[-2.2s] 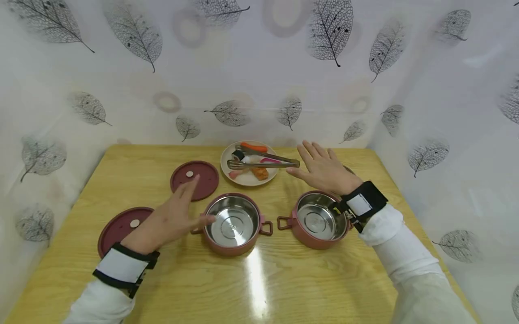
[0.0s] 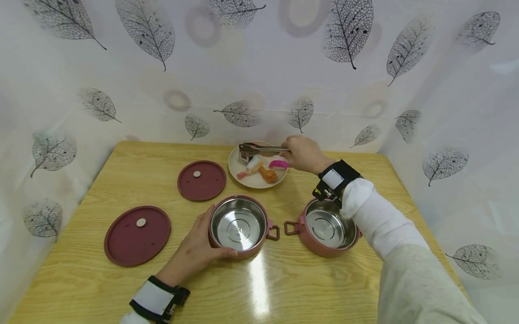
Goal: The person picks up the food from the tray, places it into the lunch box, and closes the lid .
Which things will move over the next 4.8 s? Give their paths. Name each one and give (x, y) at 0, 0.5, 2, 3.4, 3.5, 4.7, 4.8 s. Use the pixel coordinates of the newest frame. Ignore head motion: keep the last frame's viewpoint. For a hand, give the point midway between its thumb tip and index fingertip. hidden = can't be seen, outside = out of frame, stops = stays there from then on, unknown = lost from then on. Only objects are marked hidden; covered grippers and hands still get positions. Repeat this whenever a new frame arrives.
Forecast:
metal tongs: (269, 149) (272, 150) (263, 235) (301, 161) stops
black sushi roll: (244, 156) (244, 154) (235, 242) stops
right hand: (282, 155) (290, 157) (285, 237) (317, 169) stops

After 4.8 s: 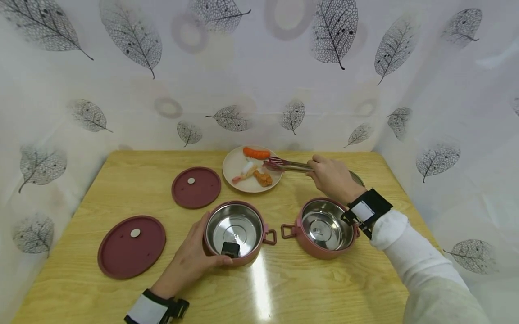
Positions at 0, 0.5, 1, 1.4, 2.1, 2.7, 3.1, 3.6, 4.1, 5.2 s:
metal tongs: (292, 166) (288, 162) (274, 187) (264, 210) (258, 229) (262, 219) (278, 180) (285, 179) (286, 180) (292, 172)
magenta toy tentacle: (273, 163) (264, 155) (242, 185) (237, 211) (232, 236) stops
right hand: (307, 172) (304, 169) (294, 190) (284, 213) (278, 229) (283, 218) (296, 186) (301, 186) (300, 187) (309, 180)

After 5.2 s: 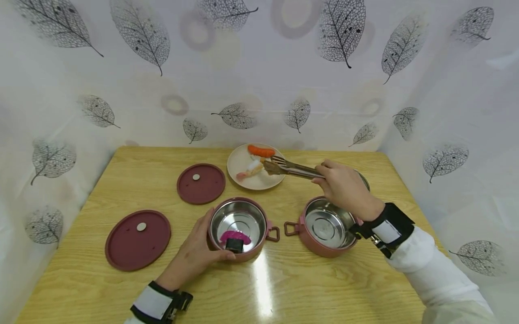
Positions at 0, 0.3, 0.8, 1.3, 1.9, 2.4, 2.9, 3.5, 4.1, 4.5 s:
metal tongs: (297, 170) (293, 172) (274, 205) (267, 216) (264, 213) (267, 211) (294, 178) (289, 166) (277, 177) (274, 176)
toy fried chicken drumstick: (271, 167) (259, 166) (238, 207) (238, 222) stops
right hand: (314, 178) (313, 180) (298, 206) (288, 219) (285, 215) (289, 211) (317, 184) (309, 175) (286, 185) (282, 184)

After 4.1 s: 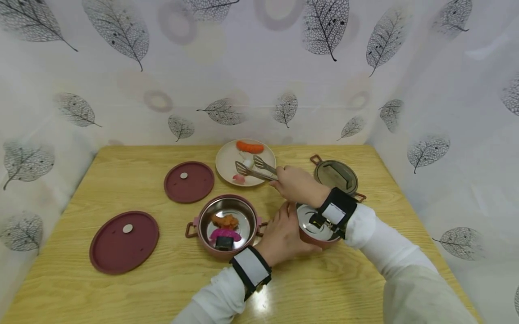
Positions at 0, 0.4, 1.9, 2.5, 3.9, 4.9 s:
metal tongs: (265, 173) (262, 172) (297, 156) (342, 173) (339, 218) (344, 197)
white and pink toy squid: (245, 169) (245, 169) (271, 151) (310, 170) (313, 219) (310, 218)
right hand: (275, 181) (270, 180) (311, 168) (359, 186) (352, 223) (362, 202)

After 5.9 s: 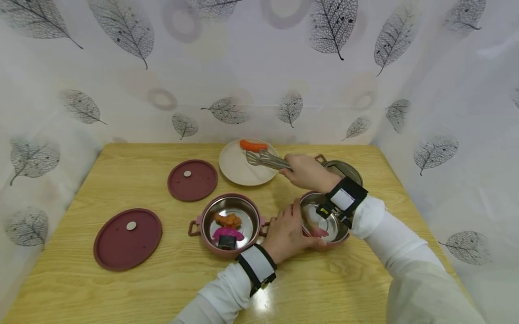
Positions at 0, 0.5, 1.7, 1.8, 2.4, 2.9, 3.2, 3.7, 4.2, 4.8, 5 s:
metal tongs: (274, 162) (270, 161) (290, 162) (297, 163) (342, 183) (364, 215) (364, 224) (358, 229) (358, 228) (333, 186) (319, 180)
white toy dumpling: (252, 157) (252, 157) (260, 149) (266, 149) (301, 164) (320, 196) (324, 209) (324, 215) stops
right hand: (283, 170) (277, 171) (300, 173) (309, 175) (355, 195) (378, 226) (379, 237) (372, 245) (375, 240) (350, 198) (332, 187)

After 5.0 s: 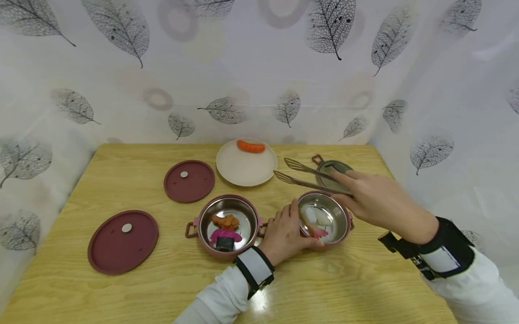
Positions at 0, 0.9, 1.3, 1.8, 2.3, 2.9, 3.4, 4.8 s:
metal tongs: (318, 180) (276, 151) (272, 149) (270, 150) (273, 152) (292, 160) (324, 174) (366, 228)
orange toy sausage: (251, 147) (251, 147) (251, 147) (251, 146) (251, 146) (263, 147) (290, 153) (329, 210)
right hand: (331, 187) (288, 155) (282, 153) (280, 155) (283, 158) (308, 168) (341, 187) (382, 240)

